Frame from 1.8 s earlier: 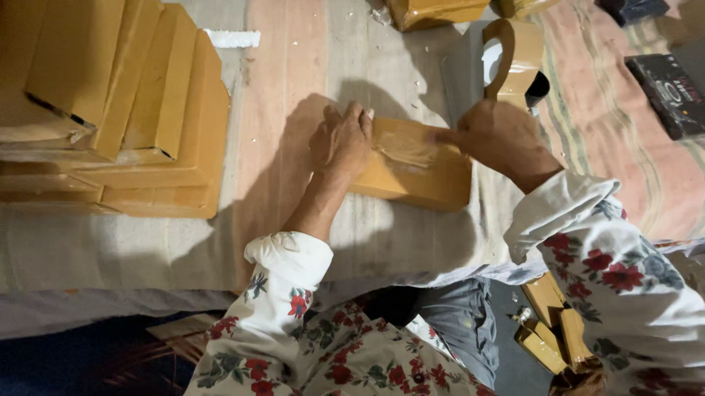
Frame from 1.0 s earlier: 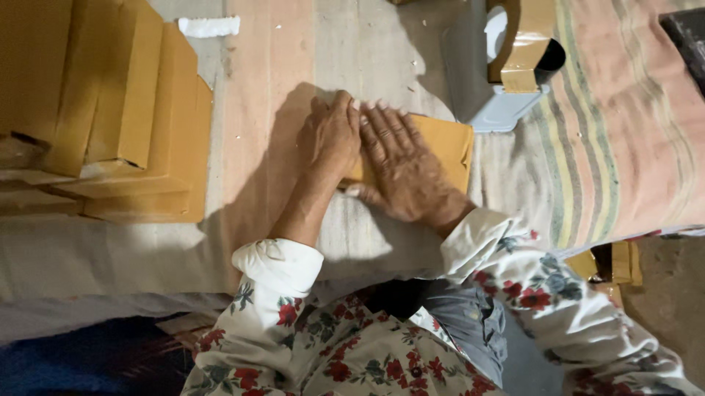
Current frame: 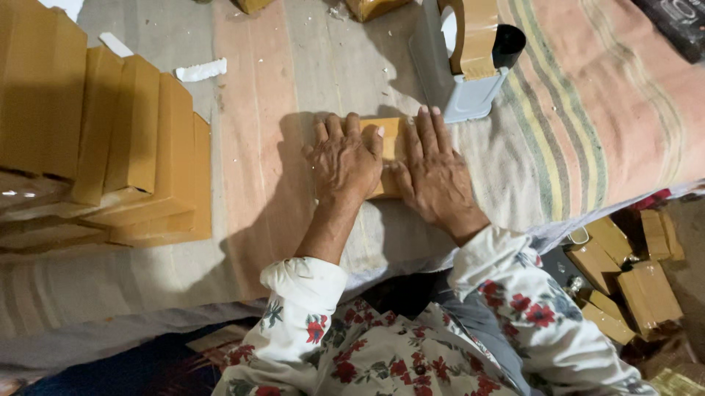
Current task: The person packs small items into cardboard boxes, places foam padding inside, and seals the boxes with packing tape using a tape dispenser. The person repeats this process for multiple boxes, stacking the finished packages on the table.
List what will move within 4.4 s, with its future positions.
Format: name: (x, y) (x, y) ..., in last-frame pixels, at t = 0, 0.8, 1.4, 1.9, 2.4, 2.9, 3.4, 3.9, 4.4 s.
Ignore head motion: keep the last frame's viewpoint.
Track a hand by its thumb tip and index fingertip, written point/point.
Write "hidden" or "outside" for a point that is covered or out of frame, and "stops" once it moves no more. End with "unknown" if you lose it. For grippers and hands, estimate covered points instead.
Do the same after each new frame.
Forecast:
small brown cardboard box: (383, 158) (387, 160) (382, 159) (385, 152) (374, 155) (379, 139) (368, 175) (362, 145) (358, 142)
left hand: (379, 131)/(355, 125) (368, 118)/(350, 122) (345, 130)/(329, 125) (346, 125)/(329, 117) (340, 109)/(329, 118) (317, 105)/(315, 107) (329, 171)/(300, 150) (336, 120)/(316, 101) (302, 123)/(297, 115)
right hand: (396, 163)/(413, 117) (379, 117)/(413, 113) (403, 120)/(428, 115) (401, 120)/(420, 113) (408, 100)/(419, 102) (446, 87)/(443, 91) (390, 178)/(435, 138) (356, 118)/(388, 90) (380, 111)/(395, 88)

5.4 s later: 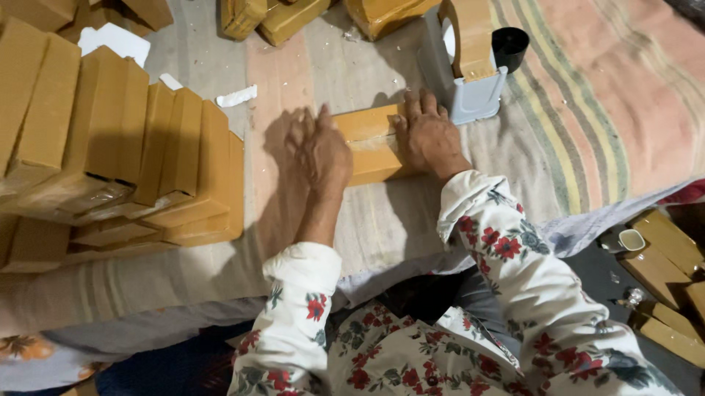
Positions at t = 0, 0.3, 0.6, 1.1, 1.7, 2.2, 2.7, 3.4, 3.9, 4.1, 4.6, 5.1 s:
small brown cardboard box: (374, 144) (363, 148) (366, 149) (367, 147) (358, 150) (366, 143) stops
brown packing tape roll: (467, 35) (467, 35) (467, 35) (467, 35) (467, 35) (467, 35) (467, 35) (456, 16) (461, 32) (461, 30) (455, 29) (462, 36)
short strip of brown tape: hidden hidden hidden hidden hidden hidden hidden (477, 81) (470, 103) (471, 103) (470, 108) (469, 110)
left hand: (339, 125)/(327, 108) (402, 111)/(384, 94) (371, 106)/(354, 109) (351, 135)/(327, 116) (385, 121)/(374, 100) (408, 107)/(394, 93) (431, 70)/(433, 40) (429, 40)/(462, 51) (461, 34)/(451, 35) (463, 43)/(468, 49) (459, 63)/(462, 58) (482, 98)/(467, 55)
right hand: (399, 119)/(411, 91) (408, 126)/(424, 100) (413, 128)/(422, 108) (403, 128)/(418, 103) (392, 127)/(405, 97) (412, 137)/(418, 111) (494, 59)/(506, 50) (489, 72)/(511, 38) (476, 106)/(507, 81) (481, 104)/(509, 76) (481, 113)/(506, 86) (478, 116)/(498, 101)

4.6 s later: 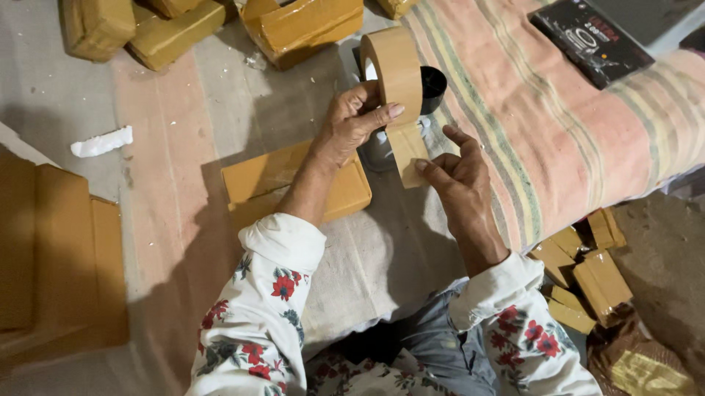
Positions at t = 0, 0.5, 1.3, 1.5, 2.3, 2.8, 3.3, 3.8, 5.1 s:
small brown cardboard box: (295, 187) (295, 187) (295, 187) (295, 187) (295, 187) (293, 183) (306, 182) (314, 182) (315, 181)
short strip of brown tape: (410, 155) (408, 156) (400, 162) (403, 166) (430, 220) (357, 210) (273, 189) (295, 190) hidden
left hand: (397, 110)/(400, 100) (423, 148)/(404, 96) (418, 147)/(398, 90) (420, 132)/(395, 94) (336, 85)/(352, 76) (280, 214)/(242, 191) (275, 221)/(222, 201) (290, 218)/(252, 183) (329, 229)/(307, 169)
right hand: (422, 164)/(445, 131) (418, 161)/(436, 143) (407, 168)/(422, 156) (407, 177)/(426, 159) (440, 227)/(458, 193) (371, 209)/(374, 134) (284, 187)/(234, 133) (294, 186)/(263, 132) (317, 252)/(339, 175)

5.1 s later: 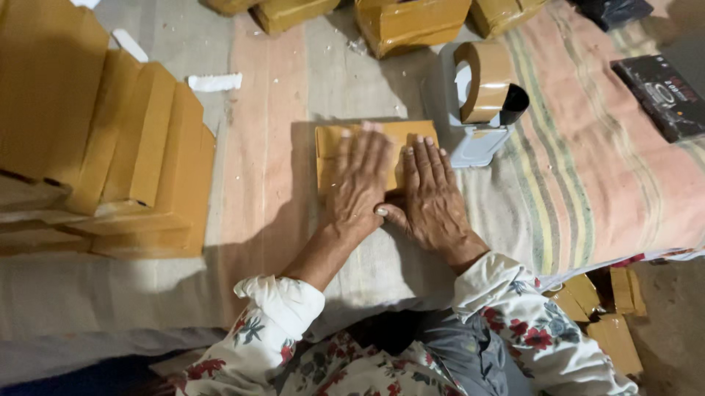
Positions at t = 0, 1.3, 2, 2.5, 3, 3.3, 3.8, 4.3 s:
small brown cardboard box: (377, 160) (364, 150) (370, 138) (378, 146) (364, 151) (366, 152) (371, 147) (364, 136)
left hand: (384, 199)/(382, 140) (368, 190)/(333, 124) (379, 183)/(381, 133) (380, 120)/(367, 98) (370, 120)/(339, 117) (358, 121)/(338, 115) (374, 196)/(359, 147) (370, 127)/(362, 99)
right hand: (378, 207)/(413, 147) (342, 131)/(356, 98) (392, 170)/(395, 130) (391, 125)/(408, 107) (385, 121)/(400, 122) (382, 122)/(402, 115) (383, 196)/(396, 146) (394, 111)/(410, 100)

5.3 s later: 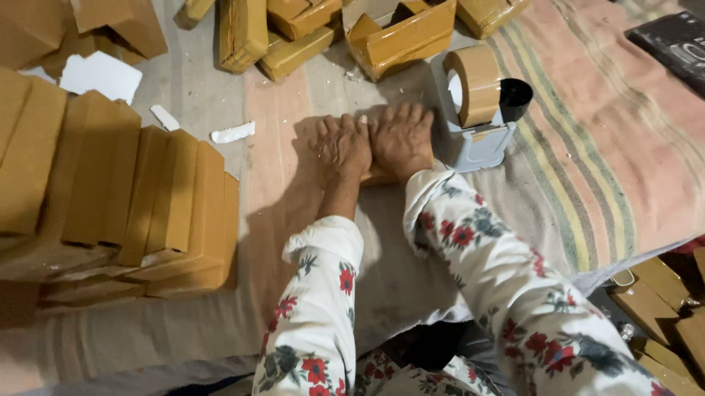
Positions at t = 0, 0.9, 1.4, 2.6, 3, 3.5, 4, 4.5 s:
small brown cardboard box: (372, 148) (375, 143) (374, 145) (384, 146) (384, 146) (389, 152) (387, 144) (371, 146)
short strip of brown tape: hidden hidden hidden hidden hidden (386, 157) (388, 138) (363, 140)
left hand: (361, 121)/(349, 124) (380, 173)/(369, 135) (400, 116)/(387, 109) (370, 145)/(338, 111) (376, 186)/(372, 132) (365, 145)/(350, 116) (314, 149)/(326, 147) (323, 149)/(315, 149)
right hand: (373, 123)/(392, 114) (382, 187)/(388, 131) (374, 185)/(406, 125) (378, 175)/(388, 112) (399, 181)/(398, 127) (407, 118)/(412, 94) (325, 151)/(335, 114) (376, 127)/(391, 106)

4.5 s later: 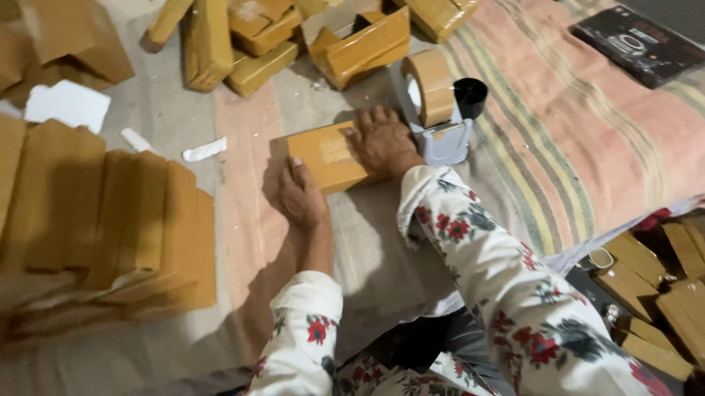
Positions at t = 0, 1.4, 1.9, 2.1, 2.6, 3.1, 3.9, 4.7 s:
small brown cardboard box: (344, 155) outside hidden hidden hidden hidden hidden hidden
brown packing tape roll: (427, 87) (427, 87) (427, 87) (427, 87) (427, 87) (427, 87) (427, 87) (435, 113)
left hand: (296, 161)/(289, 161) outside (52, 271)/(41, 277) (59, 224)/(53, 232) (326, 98)/(345, 109) (320, 116)/(332, 124) (400, 109)/(402, 112) (429, 96)/(427, 118)
right hand: (347, 136)/(361, 114) (268, 289)/(239, 253) (346, 240)/(334, 222) (349, 230)/(341, 218) (528, 152)/(510, 158) (505, 95)/(502, 91) (467, 118)/(468, 129) (461, 137)/(459, 135)

